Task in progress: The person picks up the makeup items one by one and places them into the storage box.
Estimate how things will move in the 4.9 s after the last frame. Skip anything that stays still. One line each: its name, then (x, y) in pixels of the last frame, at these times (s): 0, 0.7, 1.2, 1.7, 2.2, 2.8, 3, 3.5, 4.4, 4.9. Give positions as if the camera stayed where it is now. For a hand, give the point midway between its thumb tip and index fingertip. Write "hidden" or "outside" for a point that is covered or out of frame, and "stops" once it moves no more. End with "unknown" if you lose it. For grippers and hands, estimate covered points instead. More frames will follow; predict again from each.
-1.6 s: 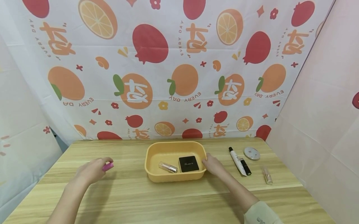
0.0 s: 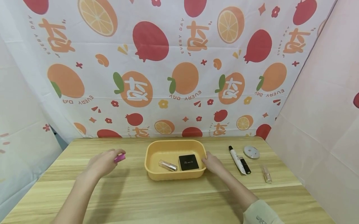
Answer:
pink cosmetic tube: (118, 159) (121, 157) (124, 157) (128, 156) (133, 155) (137, 154) (138, 154) (143, 153) (149, 154) (152, 154)
left hand: (110, 159) (116, 157) (118, 157) (122, 156) (127, 156) (131, 154) (133, 154) (136, 152) (144, 153) (145, 154)

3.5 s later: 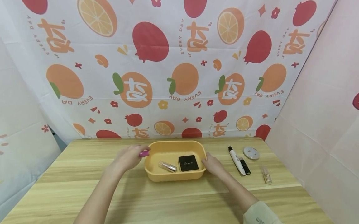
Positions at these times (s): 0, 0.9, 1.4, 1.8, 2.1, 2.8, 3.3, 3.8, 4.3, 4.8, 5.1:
pink cosmetic tube: (142, 154) (148, 154) (152, 155) (155, 157) (156, 158) (160, 160) (160, 160) (161, 160) (161, 171) stops
left hand: (136, 153) (144, 154) (145, 155) (146, 157) (148, 158) (151, 160) (151, 160) (152, 160) (151, 160) (147, 157) (143, 153)

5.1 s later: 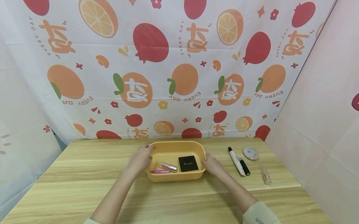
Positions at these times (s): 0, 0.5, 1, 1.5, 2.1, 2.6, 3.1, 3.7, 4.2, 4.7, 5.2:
right hand: (194, 158) (194, 159) (194, 159) (194, 159) (197, 155) (209, 150) (216, 149) (221, 150) (224, 152) (225, 154) (224, 157)

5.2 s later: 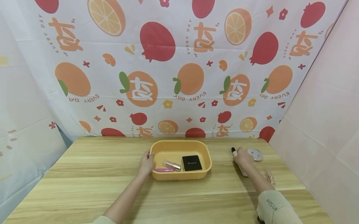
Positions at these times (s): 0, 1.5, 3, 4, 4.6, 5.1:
white tube with black cap: (240, 162) (232, 155) (230, 162) (229, 157) (225, 154) (223, 153)
right hand: (228, 157) (217, 149) (218, 154) (216, 150) (212, 147) (210, 146)

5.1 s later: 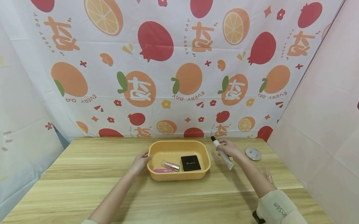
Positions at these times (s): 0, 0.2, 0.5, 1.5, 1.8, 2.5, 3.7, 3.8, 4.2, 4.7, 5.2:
white tube with black cap: (222, 152) (222, 153) (220, 152) (211, 151) (209, 151) (205, 151) (195, 144) (195, 145) (192, 146) (188, 149) (185, 149)
right hand: (209, 146) (208, 145) (206, 146) (196, 145) (193, 145) (189, 146) (181, 143) (180, 143) (176, 146) (173, 150) (170, 150)

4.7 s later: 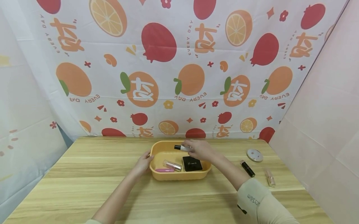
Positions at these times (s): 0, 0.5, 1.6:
white tube with black cap: (190, 149) (187, 150) (181, 155)

